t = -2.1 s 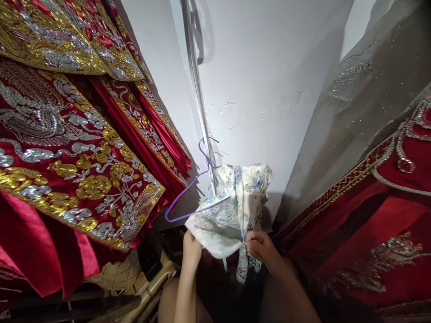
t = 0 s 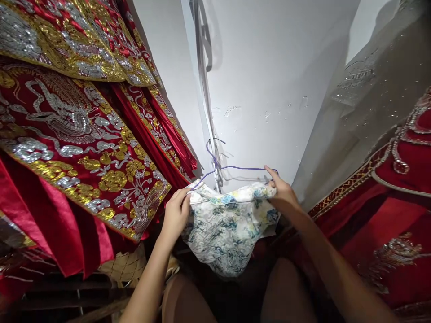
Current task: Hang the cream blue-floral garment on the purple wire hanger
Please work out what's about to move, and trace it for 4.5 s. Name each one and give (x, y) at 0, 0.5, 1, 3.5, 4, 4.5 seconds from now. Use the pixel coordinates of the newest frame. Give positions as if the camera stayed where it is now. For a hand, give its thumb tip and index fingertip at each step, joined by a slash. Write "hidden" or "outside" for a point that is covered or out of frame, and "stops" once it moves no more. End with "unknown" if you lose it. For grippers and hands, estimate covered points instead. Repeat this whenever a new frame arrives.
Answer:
cream blue-floral garment: (228, 224) (240, 228) (223, 223) (214, 223) (213, 219) (224, 216)
left hand: (188, 195)/(193, 193) (185, 201)/(184, 197) (186, 207)/(181, 197) unknown

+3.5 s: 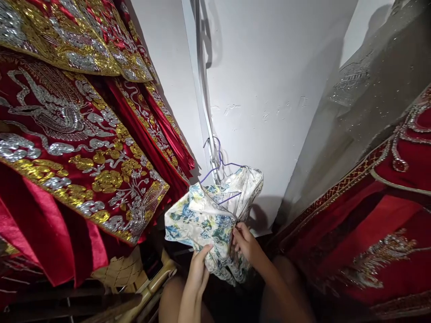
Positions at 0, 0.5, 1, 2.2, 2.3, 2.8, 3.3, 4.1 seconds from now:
cream blue-floral garment: (214, 223) (213, 218) (225, 215) (227, 210) (230, 213) (249, 239) (245, 260) (221, 231)
right hand: (231, 229)/(233, 235) (228, 242)/(231, 254) (230, 188)/(228, 196) (227, 225)/(231, 236) (231, 227)/(235, 238) (246, 239)/(248, 239) (245, 213)/(243, 211) (254, 203)/(263, 208)

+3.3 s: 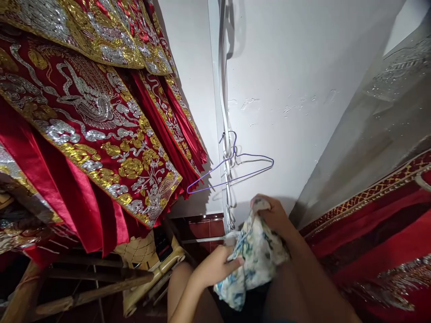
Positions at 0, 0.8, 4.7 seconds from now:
cream blue-floral garment: (253, 256) (230, 225) (210, 222)
purple wire hanger: (230, 161) (241, 165) (225, 162)
left hand: (242, 256)/(243, 254) (191, 201)/(195, 193) (191, 244)/(191, 238)
right hand: (256, 209)/(253, 208) (266, 201)/(275, 207) (242, 229)/(247, 241)

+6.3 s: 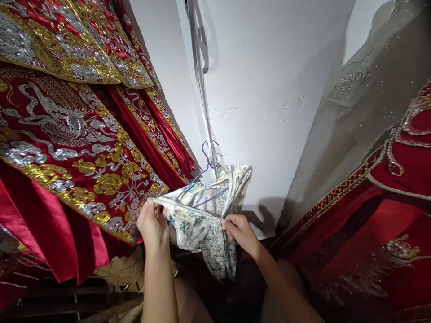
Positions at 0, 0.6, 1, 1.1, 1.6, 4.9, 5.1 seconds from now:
cream blue-floral garment: (212, 215) (238, 226) (238, 251) (229, 271) (209, 249) (231, 223) (210, 225)
purple wire hanger: (209, 170) (203, 173) (208, 170) (208, 170) (208, 170) (243, 157) (207, 169)
left hand: (153, 199)/(155, 203) (214, 224)/(214, 228) (233, 235)/(236, 234) (228, 252)/(228, 235) (190, 257)/(197, 248) (171, 227)/(199, 222) (193, 241)/(190, 232)
right hand: (221, 220)/(225, 231) (245, 254)/(255, 268) (226, 253)/(224, 249) (227, 249)/(230, 254) (225, 194)/(222, 195) (291, 191)/(284, 198) (260, 186)/(258, 197)

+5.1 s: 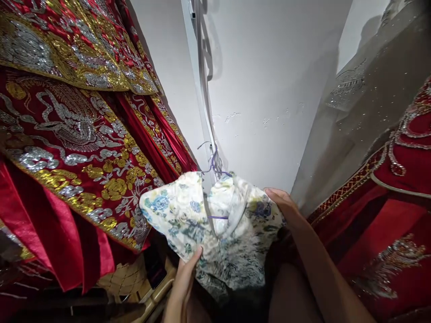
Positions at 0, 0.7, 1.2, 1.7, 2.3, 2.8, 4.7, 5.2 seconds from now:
cream blue-floral garment: (215, 229) (215, 225) (212, 220) (223, 212) (215, 213) (213, 213) (223, 213) (237, 222)
purple wire hanger: (213, 172) (223, 171) (223, 171) (223, 171) (223, 171) (223, 171) (221, 173) (220, 176)
left hand: (198, 246)/(195, 237) (228, 259)/(223, 249) (217, 258)/(200, 250) (231, 244)/(233, 247) (222, 256)/(222, 257) (226, 250)/(221, 240) (170, 187)/(174, 191) (198, 219)/(199, 223)
right hand: (266, 189)/(264, 200) (234, 246)/(242, 263) (233, 250)/(239, 268) (236, 224)/(236, 234) (226, 214)/(229, 218) (227, 228)/(228, 235) (232, 222)/(234, 232) (245, 241)/(251, 257)

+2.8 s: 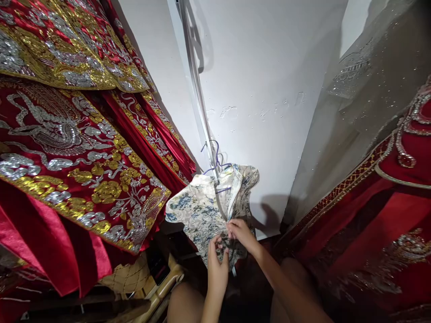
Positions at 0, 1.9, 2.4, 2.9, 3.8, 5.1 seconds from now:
cream blue-floral garment: (212, 211) (220, 211) (236, 220) (238, 268) (220, 255) (235, 235)
left hand: (226, 247)/(221, 238) (165, 187)/(169, 191) (196, 217)/(198, 221) (233, 233)/(237, 241) (199, 269)/(198, 279) (186, 199)/(190, 200)
right hand: (226, 225)/(228, 233) (230, 220)/(232, 230) (244, 239)/(250, 255) (232, 252)/(228, 255) (231, 205)/(238, 210) (270, 189)/(265, 175)

